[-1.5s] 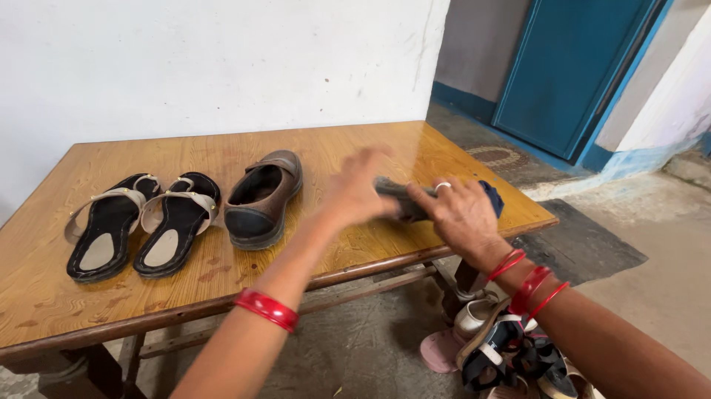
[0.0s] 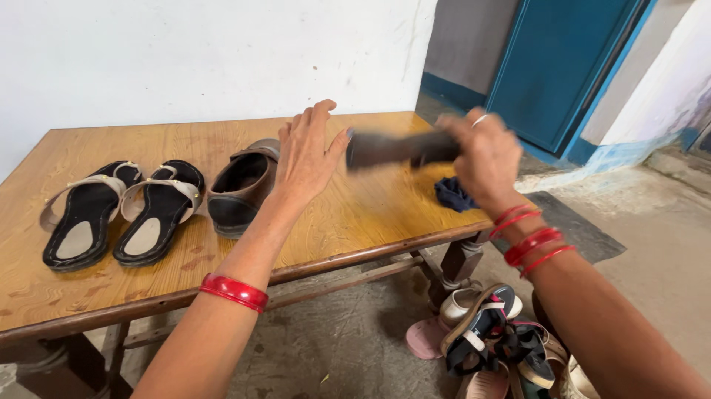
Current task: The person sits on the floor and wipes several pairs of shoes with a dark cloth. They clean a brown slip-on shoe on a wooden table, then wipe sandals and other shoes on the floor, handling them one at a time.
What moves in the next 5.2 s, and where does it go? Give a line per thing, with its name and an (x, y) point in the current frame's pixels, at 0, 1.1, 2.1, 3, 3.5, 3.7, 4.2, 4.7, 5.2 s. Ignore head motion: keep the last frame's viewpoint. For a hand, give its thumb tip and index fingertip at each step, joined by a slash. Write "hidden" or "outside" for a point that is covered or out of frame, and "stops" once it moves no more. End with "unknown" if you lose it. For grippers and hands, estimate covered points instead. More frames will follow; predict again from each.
brown and black slip-on shoe: (411, 149) (408, 177) (330, 97) (304, 79) (292, 81) (294, 81) (307, 79) (300, 81) (324, 88)
dark blue cloth: (453, 194) hidden (394, 164) (447, 174) (304, 189) (299, 194) (457, 206) (306, 203) (537, 215)
left hand: (348, 133)/(332, 109) (361, 155)/(351, 120) (321, 129)/(309, 124) (298, 115)/(295, 122) (293, 112)/(288, 116) (295, 110)/(288, 111) (302, 112)/(298, 118) (299, 112)/(290, 109) (318, 121)/(312, 120)
right hand: (468, 143)/(445, 122) (460, 176)/(429, 145) (397, 174)/(401, 179) (445, 159)/(427, 150) (306, 179)/(307, 165) (305, 198)/(289, 181) (435, 201)/(439, 201) (301, 226)/(294, 198) (543, 195)/(560, 192)

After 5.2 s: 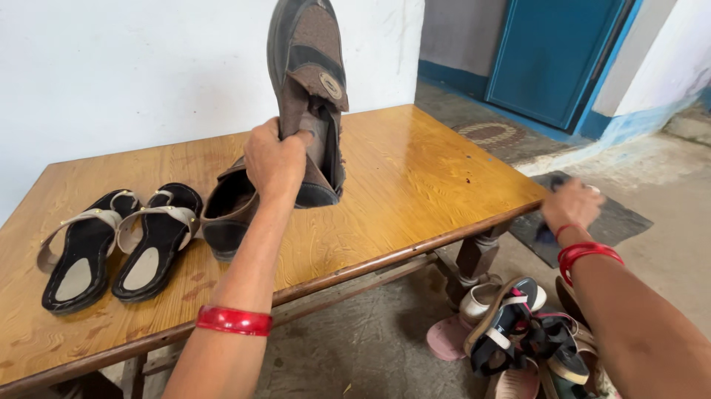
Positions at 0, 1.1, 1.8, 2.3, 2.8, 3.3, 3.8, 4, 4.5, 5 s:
brown and black slip-on shoe: (312, 100) (323, 117) (336, 127) (339, 130) (382, 212) (377, 206) (368, 204) (364, 201) (550, 240) (605, 271)
dark blue cloth: (551, 216) hidden (478, 158) (369, 213) (525, 160) (403, 188) (386, 183) (383, 201) (590, 257) (615, 287)
left hand: (308, 135)/(303, 133) (319, 151)/(315, 148) (329, 158)/(324, 152) (330, 160)/(324, 156) (373, 202)/(369, 207) (389, 237)/(372, 213) (384, 222)/(354, 207) (372, 223)/(357, 215) (568, 262)/(544, 269) (598, 259)/(587, 274)
right hand: (557, 190)/(575, 186) (323, 225)/(329, 208) (471, 146)/(484, 146) (367, 228)/(381, 215) (532, 147)/(538, 151) (404, 181)/(407, 180) (384, 193)/(391, 179) (382, 212)/(393, 195) (572, 261)/(582, 248) (609, 290)/(624, 282)

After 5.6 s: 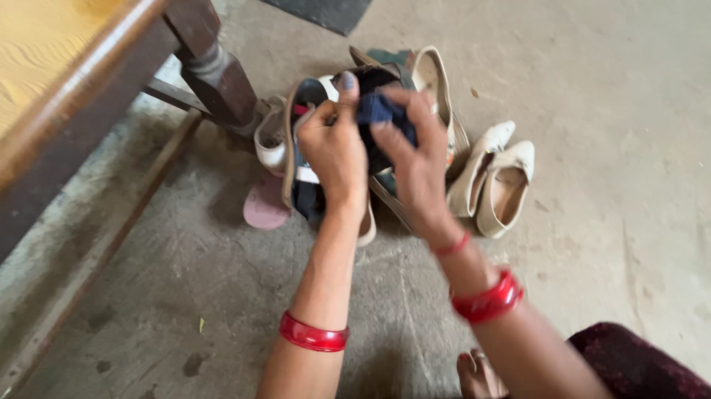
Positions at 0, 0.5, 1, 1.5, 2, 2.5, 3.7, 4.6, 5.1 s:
brown and black slip-on shoe: (364, 122) (364, 179) (357, 209) (344, 209) (344, 213) (330, 199) (347, 212) (369, 235) (369, 204)
dark blue cloth: (383, 114) (381, 171) (383, 189) (381, 178) (373, 173) (353, 178) (386, 164) (437, 168) (438, 188)
left hand: (348, 80)/(362, 127) (349, 158)/(354, 199) (337, 178)/(344, 231) (320, 185)/(341, 221) (322, 180)/(339, 228) (310, 176)/(319, 203) (322, 195)/(316, 228) (365, 247)/(343, 271) (350, 198)/(355, 187)
right hand: (378, 131)/(382, 107) (383, 180)/(386, 156) (378, 193)/(379, 174) (370, 182)/(369, 163) (366, 177)/(366, 162) (352, 185)/(349, 168) (378, 166)/(372, 148) (432, 168)/(451, 158) (415, 193)/(456, 177)

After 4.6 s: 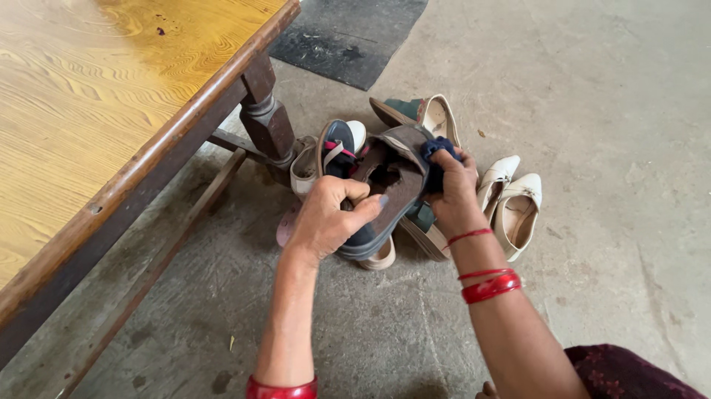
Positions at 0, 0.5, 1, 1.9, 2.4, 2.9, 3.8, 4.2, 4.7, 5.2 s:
brown and black slip-on shoe: (388, 188) (386, 168) (373, 170) (359, 184) (343, 171) (335, 184) (366, 193) (344, 202) (365, 236) (345, 244)
dark blue cloth: (441, 152) (445, 156) (405, 182) (370, 133) (341, 189) (339, 215) (423, 113) (389, 206) (361, 156) (349, 148)
left hand: (384, 198)/(365, 221) (371, 159)/(373, 156) (346, 163)/(382, 159) (337, 166)/(358, 160) (313, 173)/(339, 163) (302, 172)/(325, 169) (339, 160)/(357, 176) (318, 140)/(339, 157) (335, 162)/(352, 174) (326, 164)/(341, 188)
right hand: (437, 151)/(453, 144) (425, 160)/(459, 146) (388, 190)/(411, 175) (379, 141)/(372, 117) (352, 196)/(344, 179) (340, 221)/(344, 207) (423, 129)/(433, 103) (394, 221)/(394, 199) (365, 169)/(347, 134) (343, 152)/(341, 125)

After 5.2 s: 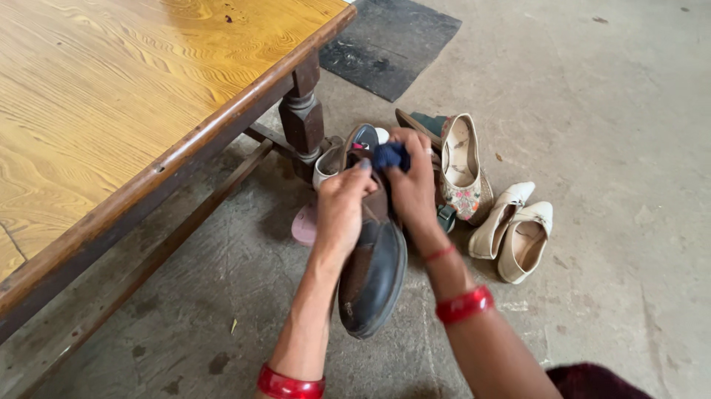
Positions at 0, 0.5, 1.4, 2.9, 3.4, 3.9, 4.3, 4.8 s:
brown and black slip-on shoe: (372, 246) (360, 235) (379, 251) (356, 245) (329, 262) (337, 238) (343, 162) (291, 115)
dark blue cloth: (390, 157) (382, 177) (420, 153) (400, 221) (360, 251) (367, 207) (413, 101) outside
left hand: (366, 169)/(375, 193) (350, 165)/(358, 177) (397, 203)/(395, 225) (310, 184)/(332, 181) (310, 230)/(324, 236) (320, 207)/(325, 214) (274, 145)/(286, 140) (185, 145)/(203, 125)
right hand: (383, 161)/(386, 136) (377, 183)/(380, 160) (425, 140)/(426, 135) (392, 223)/(398, 206) (356, 266)/(363, 255) (363, 229)/(368, 224) (404, 119)/(414, 121) (369, 8)/outside

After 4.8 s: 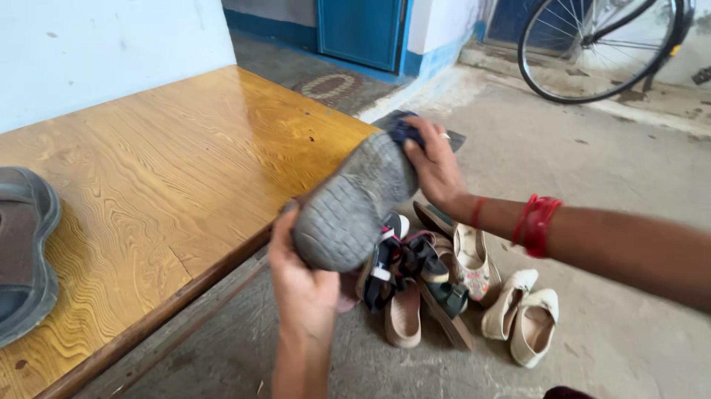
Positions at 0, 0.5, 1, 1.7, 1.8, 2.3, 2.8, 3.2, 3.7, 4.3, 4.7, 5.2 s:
brown and black slip-on shoe: (355, 199) (394, 199) (398, 226) (394, 192) (399, 161) (407, 148) (429, 160) (469, 196) (444, 202) (443, 206) (429, 205) (463, 223)
dark blue cloth: (405, 131) (434, 135) (399, 165) (401, 121) (425, 91) (453, 149) (430, 180) (521, 153) (473, 156) (471, 162) (456, 173) (512, 169)
left hand: (289, 214)/(300, 202) (348, 188)/(364, 187) (378, 200)/(387, 205) (384, 159)/(385, 158) (392, 125)/(389, 135) (440, 153)/(426, 175) (412, 135)/(411, 179) (454, 168)/(433, 211) (436, 159)/(424, 201) (437, 159)/(434, 205) (420, 149)/(427, 192) (485, 210)/(445, 233)
right hand: (406, 139)/(402, 113) (432, 162)/(432, 141) (409, 191)/(402, 183) (387, 132)/(395, 120) (410, 104)/(417, 98) (444, 160)/(448, 155) (428, 202)/(434, 190) (519, 142)/(511, 143) (462, 158)/(461, 159) (456, 177)/(464, 166) (445, 192)/(453, 181) (494, 169)/(494, 167)

